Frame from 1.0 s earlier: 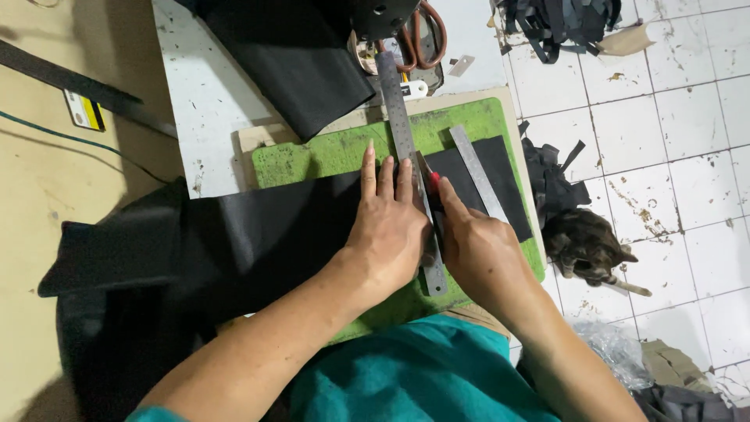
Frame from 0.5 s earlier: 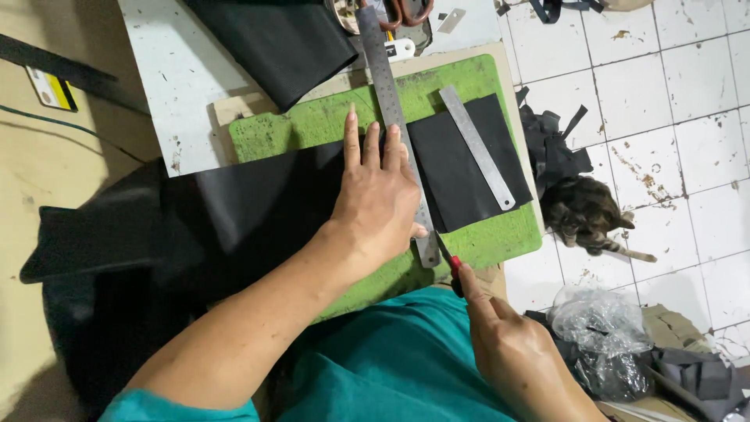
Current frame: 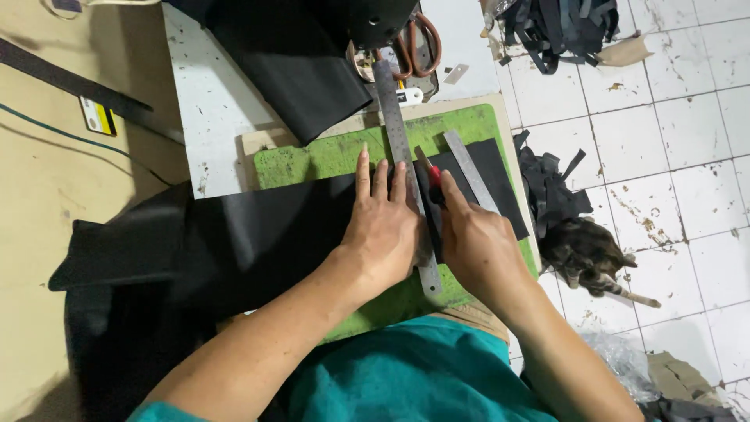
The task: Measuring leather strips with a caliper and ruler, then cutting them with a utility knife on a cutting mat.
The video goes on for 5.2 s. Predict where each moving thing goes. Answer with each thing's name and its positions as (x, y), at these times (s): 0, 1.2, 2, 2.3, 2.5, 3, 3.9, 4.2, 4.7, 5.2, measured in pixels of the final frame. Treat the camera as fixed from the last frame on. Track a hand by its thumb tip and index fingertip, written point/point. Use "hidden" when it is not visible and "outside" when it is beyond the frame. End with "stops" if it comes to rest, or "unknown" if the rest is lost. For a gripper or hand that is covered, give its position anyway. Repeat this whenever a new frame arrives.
red utility knife: (435, 176) (440, 187) (443, 236) (455, 194) (440, 192) (442, 205) (383, 262) (371, 219) (367, 245) (367, 245)
long steel ruler: (407, 173) (407, 173) (407, 173) (407, 173) (407, 173) (417, 181) (341, 203) (345, 208) (340, 216) (340, 216)
short steel ruler: (473, 181) (473, 181) (473, 181) (473, 181) (473, 181) (473, 181) (473, 181) (473, 181) (482, 182) (395, 228)
left hand: (408, 243)/(402, 211) (406, 244)/(403, 187) (408, 249)/(404, 182) (406, 257)/(406, 184) (416, 260)/(407, 191) (337, 269)/(320, 209) (330, 259)/(320, 207) (330, 264)/(318, 206) (333, 266)/(316, 216) (332, 267)/(316, 216)
right hand: (446, 217)/(451, 174) (456, 233)/(449, 187) (466, 280)/(451, 231) (436, 235)/(431, 188) (430, 232)/(421, 208) (422, 240)/(425, 213) (379, 313)/(370, 275) (377, 268)/(371, 249) (484, 209)/(501, 189) (441, 221)/(448, 204)

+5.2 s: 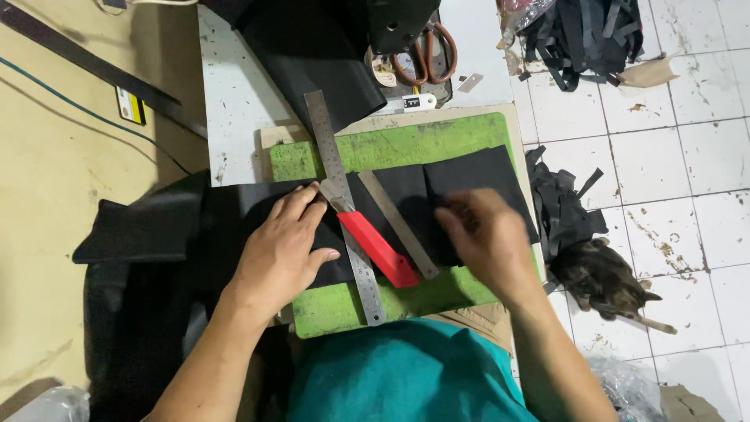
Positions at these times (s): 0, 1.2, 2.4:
stack of black leather pieces: (475, 185) (483, 214) (522, 193)
right hand: (441, 219)/(448, 204) (483, 203)/(493, 189) (509, 209)/(513, 200)

